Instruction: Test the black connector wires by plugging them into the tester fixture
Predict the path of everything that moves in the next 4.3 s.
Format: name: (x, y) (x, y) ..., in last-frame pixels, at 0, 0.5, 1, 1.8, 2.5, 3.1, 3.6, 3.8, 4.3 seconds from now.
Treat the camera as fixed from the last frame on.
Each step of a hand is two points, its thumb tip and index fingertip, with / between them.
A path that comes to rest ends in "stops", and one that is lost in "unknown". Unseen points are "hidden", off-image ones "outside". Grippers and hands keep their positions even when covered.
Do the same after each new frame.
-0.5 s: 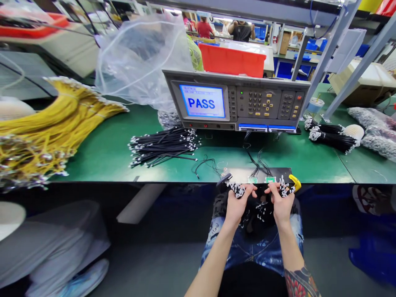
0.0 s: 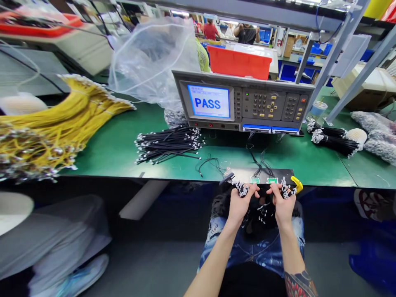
bundle of black connector wires: (241, 191) (242, 191) (239, 192) (249, 205) (249, 204) (240, 197) (241, 200) (242, 200) (248, 203)
bundle of black connector wires: (285, 191) (285, 191) (283, 195) (277, 204) (280, 203) (300, 196) (312, 196) (296, 196) (283, 201)
left hand: (258, 183)/(257, 191) (257, 182)/(258, 188) (259, 188)/(257, 193) (270, 213)/(269, 206) (266, 207)/(261, 212) (258, 193)/(256, 199) (258, 200)/(257, 203) (261, 198)/(262, 202) (268, 204)/(269, 205)
right hand: (272, 183)/(270, 188) (272, 183)/(270, 188) (273, 187)/(271, 196) (256, 203)/(258, 202) (260, 199)/(262, 198) (291, 185)/(291, 186) (302, 185)/(300, 184) (283, 191)/(281, 192) (269, 195)/(267, 194)

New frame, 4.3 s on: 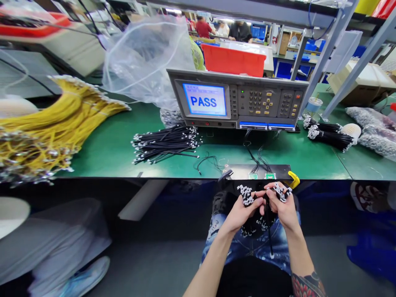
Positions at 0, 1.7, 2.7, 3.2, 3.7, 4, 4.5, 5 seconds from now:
bundle of black connector wires: (247, 198) (246, 197) (238, 202) (238, 192) (242, 189) stops
bundle of black connector wires: (281, 195) (284, 186) stops
left hand: (266, 198)/(267, 200) (266, 198)/(263, 198) (251, 201)/(249, 204) (257, 187)/(256, 192) (255, 181)/(257, 187) stops
right hand: (267, 189)/(265, 189) (270, 179)/(270, 183) (270, 177)/(269, 181) (270, 178)/(269, 182) stops

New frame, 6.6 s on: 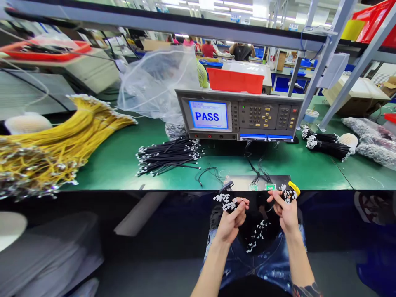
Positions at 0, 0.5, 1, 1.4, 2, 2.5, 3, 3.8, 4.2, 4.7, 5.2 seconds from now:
bundle of black connector wires: (228, 205) (240, 202) (240, 197) (241, 196) (239, 200) (250, 205) (243, 206) (238, 203) (241, 204) (241, 200) (239, 198)
bundle of black connector wires: (288, 196) (284, 193) (284, 194) (285, 193) (285, 195) (274, 204) (301, 197) (286, 194) stops
left hand: (246, 201)/(247, 203) (258, 197)/(258, 205) (256, 190)/(256, 198) (256, 188)/(256, 196) (259, 195)/(257, 196) (274, 216)/(266, 198) (258, 202)/(259, 207) (257, 200)/(259, 208) (258, 199)/(260, 206) (259, 196)/(260, 203) (256, 190)/(255, 198)
right hand: (274, 190)/(271, 192) (269, 188)/(269, 194) (269, 187)/(269, 193) (269, 187)/(268, 192) (275, 190)/(274, 202) (256, 204)/(258, 206) (289, 189)/(287, 191) (271, 188)/(271, 193) stops

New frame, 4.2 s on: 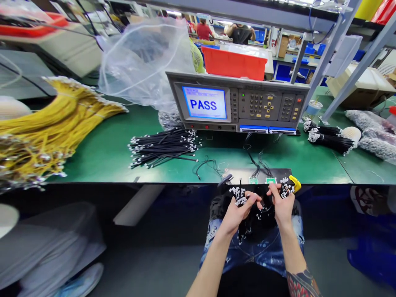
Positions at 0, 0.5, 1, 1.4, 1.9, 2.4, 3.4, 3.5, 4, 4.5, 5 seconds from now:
bundle of black connector wires: (240, 198) (240, 195) (238, 191) (238, 190) (238, 189) (237, 198) (255, 208) (254, 208) (234, 200) (226, 199) (237, 198)
bundle of black connector wires: (285, 190) (286, 189) (286, 189) (285, 189) (286, 189) (294, 191) (302, 192) (303, 192) (304, 193) (283, 191) (283, 188)
left hand: (258, 194)/(260, 200) (259, 190)/(259, 197) (255, 185)/(255, 192) (255, 184)/(254, 192) (255, 181)/(254, 190) (257, 196)/(258, 198) (270, 211)/(265, 216) (269, 211)/(266, 208) (252, 197)/(252, 197) (244, 192)/(243, 190) (256, 194)/(255, 200)
right hand: (271, 182)/(270, 188) (272, 181)/(270, 188) (272, 181)/(269, 188) (272, 181)/(269, 187) (272, 182)/(269, 187) (284, 185)/(282, 196) unknown

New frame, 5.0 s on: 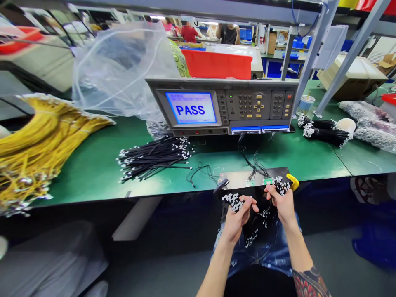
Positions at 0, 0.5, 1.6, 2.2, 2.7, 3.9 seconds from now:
bundle of black connector wires: (235, 204) (231, 201) (237, 198) (224, 219) (253, 253) (244, 245)
bundle of black connector wires: (281, 188) (281, 186) (281, 194) (286, 208) (286, 271) (269, 251)
left hand: (253, 198)/(254, 204) (251, 193)/(251, 199) (251, 186)/(253, 193) (245, 214)/(249, 209) (271, 245)/(274, 235) (264, 240)/(267, 222)
right hand: (267, 184)/(265, 191) (266, 183)/(266, 190) (270, 188)/(266, 193) (280, 205)/(278, 218) (284, 262)/(284, 269) (258, 261)/(270, 253)

